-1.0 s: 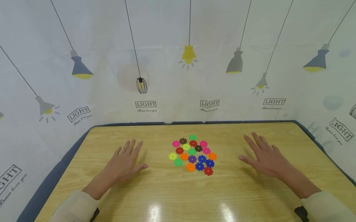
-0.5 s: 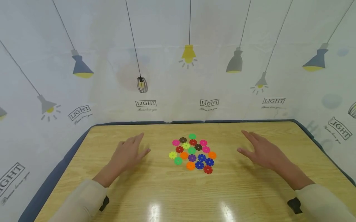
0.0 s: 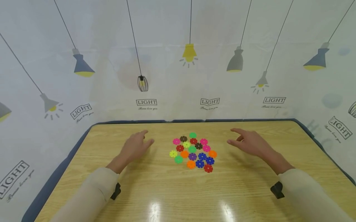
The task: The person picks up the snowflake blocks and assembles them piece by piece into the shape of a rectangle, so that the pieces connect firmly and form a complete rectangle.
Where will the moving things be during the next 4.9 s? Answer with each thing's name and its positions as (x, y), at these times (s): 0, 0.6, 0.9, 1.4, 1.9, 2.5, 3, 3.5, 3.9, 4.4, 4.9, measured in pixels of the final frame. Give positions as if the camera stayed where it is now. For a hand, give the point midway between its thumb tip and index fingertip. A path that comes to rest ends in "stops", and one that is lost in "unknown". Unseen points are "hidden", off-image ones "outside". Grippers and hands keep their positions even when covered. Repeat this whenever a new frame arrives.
yellow snowflake block: (173, 154) (173, 154) (173, 154) (173, 154) (173, 154) (174, 153) (173, 153) (171, 150) (170, 150) (174, 142) (180, 139)
orange snowflake block: (212, 154) (212, 154) (212, 154) (212, 154) (212, 154) (212, 153) (213, 153) (215, 151) (214, 149) (209, 142) (203, 136)
left hand: (152, 134) (157, 135) (161, 137) (167, 144) (172, 147) (175, 150) (173, 152) (172, 151) (171, 150) (175, 143) (181, 140)
right hand: (227, 135) (219, 138) (217, 140) (213, 144) (211, 148) (211, 151) (212, 152) (214, 153) (213, 149) (209, 142) (203, 138)

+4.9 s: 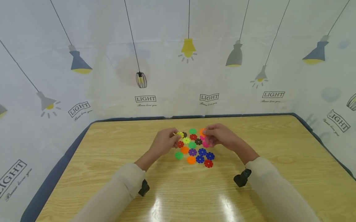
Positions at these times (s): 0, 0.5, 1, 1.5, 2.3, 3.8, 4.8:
orange snowflake block: (202, 132) (195, 133) (193, 134) (191, 135) (185, 133) (181, 138) (187, 136)
blue snowflake block: (210, 156) (210, 156) (210, 156) (210, 156) (210, 156) (209, 150) (197, 136)
right hand: (203, 133) (196, 134) (193, 134) (193, 135) (200, 135) (209, 150) (197, 136)

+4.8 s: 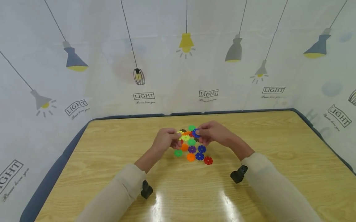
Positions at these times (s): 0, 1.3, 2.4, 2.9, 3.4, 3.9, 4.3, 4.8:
yellow snowflake block: (179, 133) (181, 138) (172, 145) (172, 146) (172, 146) (171, 144) (172, 143) (174, 144)
orange snowflake block: (186, 133) (187, 136) (179, 142) (179, 142) (179, 143) (178, 142) (179, 143) (181, 143)
blue snowflake block: (196, 133) (193, 135) (182, 136) (182, 137) (183, 138) (182, 139) (184, 138) (186, 139)
pink snowflake block: (206, 141) (206, 141) (206, 141) (206, 141) (207, 140) (205, 134) (198, 135) (193, 135)
right hand: (196, 133) (194, 136) (205, 134) (205, 139) (207, 141) (207, 135) (198, 134) (193, 136)

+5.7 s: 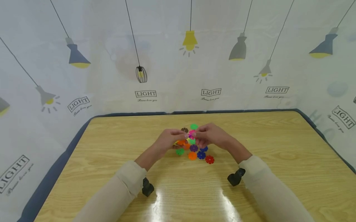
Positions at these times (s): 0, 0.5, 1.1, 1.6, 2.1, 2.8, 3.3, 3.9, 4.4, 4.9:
yellow snowflake block: (176, 145) (172, 146) (171, 148) (172, 148) (173, 148) (174, 148) (173, 146) (168, 148) (170, 150) (166, 146)
orange snowflake block: (181, 142) (178, 142) (175, 142) (177, 143) (179, 143) (179, 143) (178, 143) (173, 143) (173, 144) (170, 141)
blue snowflake block: (185, 136) (182, 135) (181, 138) (182, 140) (184, 141) (185, 141) (183, 140) (178, 138) (176, 139) (175, 136)
pink snowflake block: (192, 134) (186, 131) (184, 132) (185, 134) (189, 134) (190, 136) (189, 136) (180, 132) stops
blue snowflake block: (204, 148) (204, 148) (204, 148) (203, 137) (198, 132) (197, 133) (194, 134) (184, 127) (180, 126) (183, 124)
left hand: (188, 134) (184, 133) (181, 133) (182, 135) (184, 137) (185, 137) (184, 134) (178, 133) (178, 133) (178, 129)
right hand: (194, 135) (203, 139) (203, 147) (204, 138) (200, 133) (198, 134) (196, 134) (202, 139) (207, 151) (208, 157)

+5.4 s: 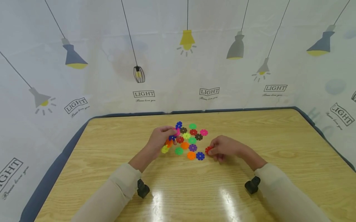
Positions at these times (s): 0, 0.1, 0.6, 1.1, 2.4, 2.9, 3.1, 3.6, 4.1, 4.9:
yellow snowflake block: (165, 149) (166, 150) (169, 152) (169, 153) hidden hidden (168, 153) (174, 161) (174, 162) (166, 158)
orange snowflake block: (170, 143) (170, 144) (173, 146) (174, 147) (173, 149) (173, 148) (173, 148) (177, 154) (176, 155) (170, 152)
blue snowflake block: (172, 138) (172, 138) (175, 139) (177, 140) (177, 143) (177, 142) (177, 142) (180, 147) (177, 148) (173, 147)
pink snowflake block: (177, 132) (177, 133) (179, 134) (182, 136) (184, 141) (184, 139) (183, 138) (183, 142) (179, 141) (178, 142)
blue snowflake block: (179, 125) (178, 126) (181, 127) (184, 129) (187, 135) (188, 133) (186, 133) hidden hidden hidden
red snowflake block: (209, 150) (208, 147) (204, 131) (200, 125) (193, 130) (192, 130) (191, 129) (188, 128) (183, 127) (184, 130)
left hand: (177, 129) (178, 130) (179, 131) (181, 133) (184, 136) (183, 135) (183, 134) (188, 130) (185, 129) (185, 132)
right hand: (209, 152) (209, 148) (204, 131) (200, 126) (194, 131) (192, 131) (192, 130) (189, 128) (197, 123) (203, 128)

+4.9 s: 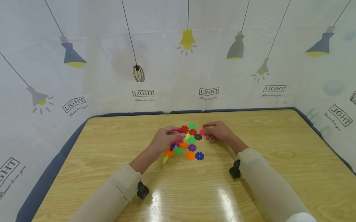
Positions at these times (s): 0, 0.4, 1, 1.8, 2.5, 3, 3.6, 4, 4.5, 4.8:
yellow snowflake block: (165, 158) (163, 157) hidden hidden hidden (164, 158) (175, 165) (180, 165) (182, 166) (184, 166)
orange snowflake block: (169, 152) (167, 153) hidden hidden hidden hidden (176, 158) (179, 159) (182, 160) (183, 160)
blue snowflake block: (172, 147) (171, 146) hidden hidden hidden (174, 149) (177, 151) (179, 151) (181, 152) (182, 153)
blue snowflake block: hidden (180, 135) (178, 135) (181, 136) (182, 137) (184, 141) (180, 139) stops
pink snowflake block: (202, 132) (203, 133) (203, 128) (195, 132) (193, 134) (192, 131) (182, 123) (178, 124) (177, 126) (178, 128)
left hand: (184, 132) (184, 132) (183, 134) (187, 136) (187, 136) (187, 134) (182, 125) (181, 127) (181, 129) (182, 130)
right hand: (203, 128) (203, 134) (202, 129) (194, 132) (194, 134) (193, 131) (194, 126) (197, 130) (196, 135) (198, 139)

